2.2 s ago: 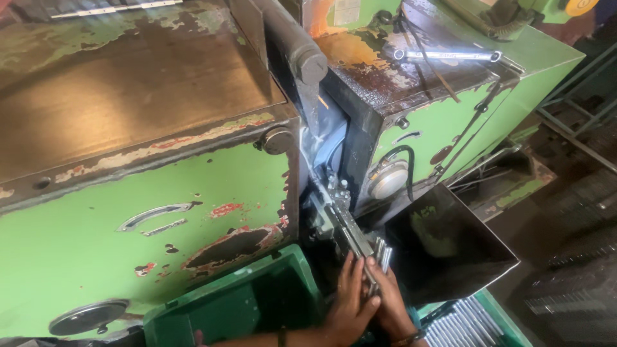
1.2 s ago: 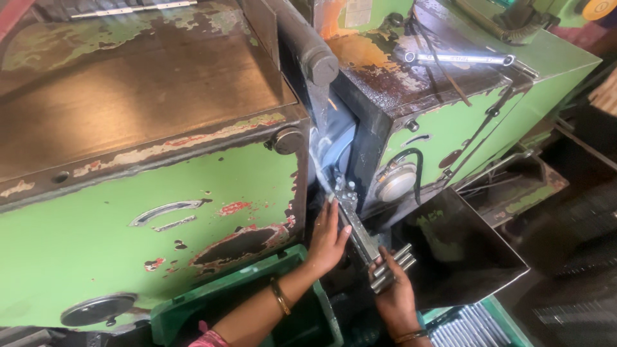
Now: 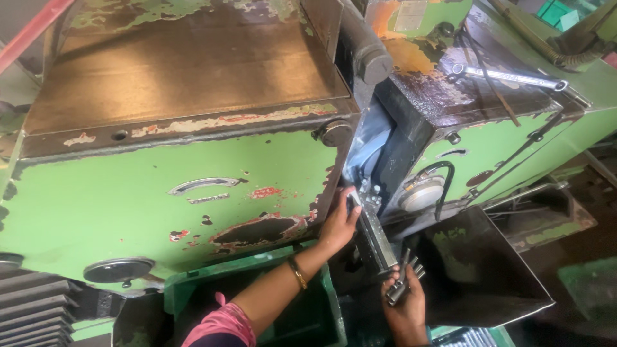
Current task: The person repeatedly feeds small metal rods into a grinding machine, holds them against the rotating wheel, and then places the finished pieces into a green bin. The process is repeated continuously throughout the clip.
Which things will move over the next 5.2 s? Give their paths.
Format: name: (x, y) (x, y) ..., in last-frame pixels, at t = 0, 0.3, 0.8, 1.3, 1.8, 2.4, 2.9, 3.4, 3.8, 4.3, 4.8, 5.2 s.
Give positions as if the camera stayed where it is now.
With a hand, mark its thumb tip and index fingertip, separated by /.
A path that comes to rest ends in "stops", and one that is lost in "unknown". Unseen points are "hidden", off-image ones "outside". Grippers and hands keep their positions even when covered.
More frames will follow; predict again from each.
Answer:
bunch of steel rods: (403, 280) (404, 280) (404, 266) (406, 276) (402, 277) (406, 280) (405, 282) (406, 268) (405, 267) (402, 279) stops
steel rod: hidden hidden (383, 268) (367, 227) (356, 204) (352, 198) (349, 198) hidden hidden hidden hidden hidden
steel rod: hidden hidden hidden hidden hidden hidden hidden (390, 266) (377, 252) (359, 207) (355, 199) (354, 198)
left hand: (359, 206)/(351, 188) (357, 201)/(350, 188) (393, 310)/(380, 267) (382, 265)/(365, 223) (367, 230)/(352, 198) (362, 214)/(351, 189) (357, 206)/(350, 188) (380, 287)/(372, 253) (388, 286)/(371, 243) (369, 233)/(358, 199) (364, 221)/(354, 191) (361, 212)/(352, 188)
right hand: (410, 267)/(403, 265) (412, 267)/(404, 264) (398, 269)/(384, 267) (407, 268)/(399, 262) (406, 270)/(400, 263) (415, 270)/(409, 264) (413, 270)/(405, 264) (394, 275)/(387, 268) (402, 267)/(390, 258) (403, 268)/(400, 265) (405, 268)/(399, 266) (409, 269)/(402, 267)

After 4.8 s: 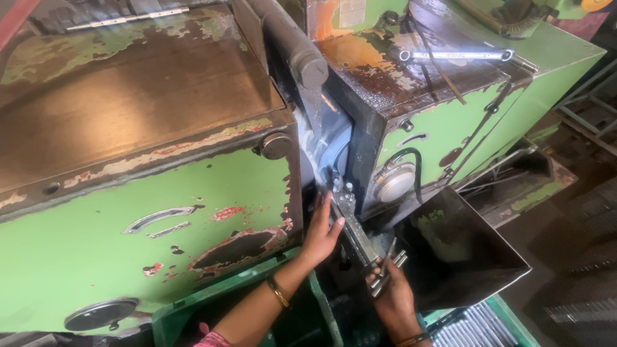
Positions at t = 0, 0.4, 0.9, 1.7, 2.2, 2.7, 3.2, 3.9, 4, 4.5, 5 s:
steel rod: hidden hidden (368, 261) (340, 220) (333, 204) (331, 200) (327, 197) hidden hidden hidden hidden
steel rod: hidden hidden hidden hidden hidden hidden hidden (369, 265) (364, 262) (343, 225) (331, 202)
steel rod: hidden hidden hidden hidden hidden hidden hidden hidden hidden (381, 273) (393, 260)
left hand: (342, 220)/(328, 192) (338, 211)/(325, 189) (339, 221)/(325, 198) (351, 240)/(332, 207) (346, 228)/(328, 199) (341, 220)/(328, 193) (335, 209)/(324, 188) (350, 251)/(337, 227) (369, 291)/(353, 254) (360, 254)/(338, 222) (345, 227)/(327, 199)
right hand: (390, 259)/(384, 258) (395, 260)/(388, 258) (381, 266)/(373, 248) (388, 265)/(389, 253) (390, 260)/(387, 252) (398, 261)/(387, 256) (398, 258)/(387, 258) (375, 267)/(372, 245) (374, 266)/(371, 245) (391, 260)/(380, 255) (394, 258)/(391, 247)

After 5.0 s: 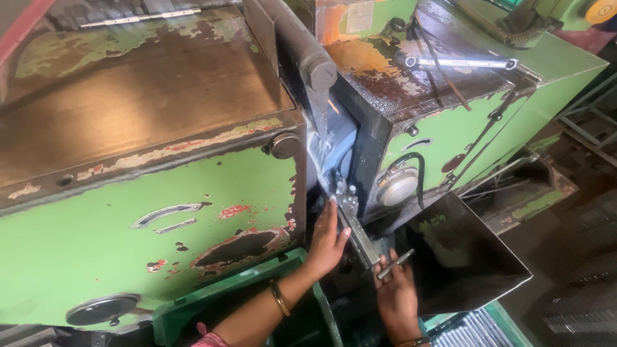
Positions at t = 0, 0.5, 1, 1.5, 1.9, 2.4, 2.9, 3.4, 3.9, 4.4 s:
steel rod: (395, 264) (399, 263) (397, 266) (374, 262) (358, 249) (338, 211) (335, 203) (334, 200) (331, 197) hidden
left hand: (348, 230)/(331, 201) (344, 220)/(328, 192) (339, 212)/(326, 188) (359, 266)/(344, 235) (374, 282)/(354, 244) (352, 236)/(337, 206) (347, 227)/(333, 197) (343, 217)/(329, 190) (338, 207)/(330, 190) (352, 228)/(330, 199)
right hand: (396, 262)/(393, 251) (402, 262)/(393, 254) (405, 263)/(395, 260) (379, 270)/(377, 248) (391, 261)/(379, 250) (397, 258)/(377, 250) (397, 256)/(377, 251) (396, 256)/(376, 250) (396, 256)/(376, 249) (408, 265)/(393, 250)

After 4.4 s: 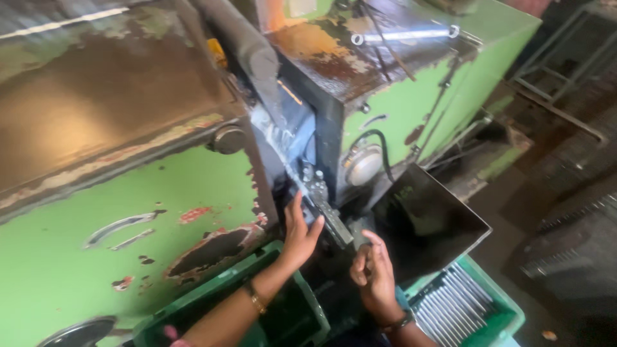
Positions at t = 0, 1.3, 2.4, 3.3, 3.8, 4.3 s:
bunch of steel rods: hidden hidden (434, 313) (361, 245) (365, 248) (376, 249)
steel rod: hidden hidden hidden (340, 248) (317, 215) (307, 197)
left hand: (322, 218)/(298, 191) (322, 231)/(321, 210) (319, 232)/(317, 209) (350, 283)/(331, 245) (334, 241)/(311, 212) (324, 220)/(302, 193)
right hand: (378, 246)/(363, 233) (399, 329)/(414, 303) (432, 331)/(413, 305) (349, 253)/(343, 251) (360, 246)/(355, 239) (371, 250)/(363, 234)

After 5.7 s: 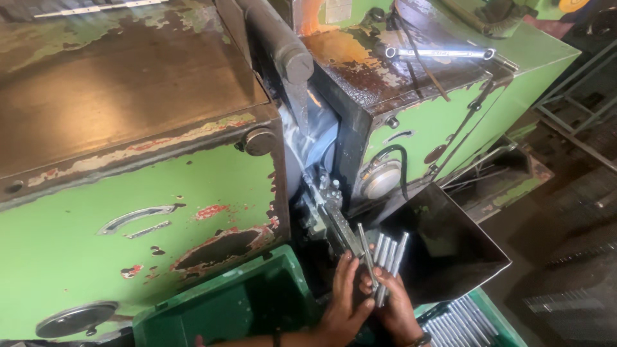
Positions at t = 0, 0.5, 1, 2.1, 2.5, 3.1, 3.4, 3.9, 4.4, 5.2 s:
bunch of steel rods: (389, 265) (379, 256) (388, 262) (390, 264) (389, 260) (378, 255) (379, 259) (378, 260) (385, 261) (376, 256)
steel rod: (367, 255) (347, 253) (327, 211) (315, 193) (314, 193) hidden hidden hidden hidden hidden
steel rod: hidden hidden hidden hidden (379, 250) (348, 249) (333, 222) (321, 200) (318, 196) hidden
left hand: (370, 302)/(352, 261) (369, 293)/(346, 252) (345, 243)/(328, 211) (325, 208)/(314, 186) (322, 202)/(312, 184) (367, 292)/(347, 253) (350, 254)/(331, 220) (334, 225)/(318, 195) (330, 215)/(315, 188) (355, 269)/(335, 234)
right hand: (378, 269)/(369, 248) (366, 266)/(363, 256) (383, 257)/(382, 243) (393, 257)/(385, 253) (389, 258)/(376, 257) (373, 256)/(366, 250) (375, 255)/(370, 250) (375, 255)/(369, 255) (385, 256)/(379, 252) (365, 266)/(365, 250)

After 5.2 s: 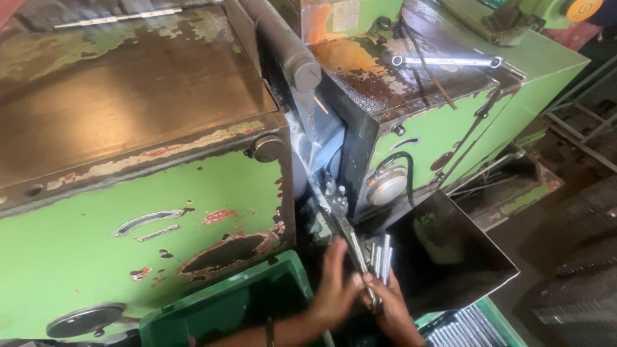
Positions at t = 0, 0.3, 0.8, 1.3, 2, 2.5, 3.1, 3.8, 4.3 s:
steel rod: (362, 264) (354, 258) (332, 218) (325, 206) (323, 203) (321, 201) hidden hidden hidden
steel rod: hidden hidden hidden hidden hidden hidden (355, 263) (333, 220) (325, 205)
left hand: (359, 277)/(339, 241) (372, 298)/(349, 256) (346, 244)/(329, 212) (339, 233)/(323, 203) (333, 219)/(319, 193) (329, 210)/(321, 192) (372, 306)/(354, 265) (343, 239)/(327, 210) (337, 228)/(322, 198)
right hand: (369, 274)/(369, 257) (375, 266)/(370, 257) (385, 262)/(388, 254) (390, 258)/(385, 253) (385, 262)/(380, 259) (393, 259)/(387, 256) (371, 269)/(363, 265) (384, 262)/(378, 261) (390, 261)/(377, 255)

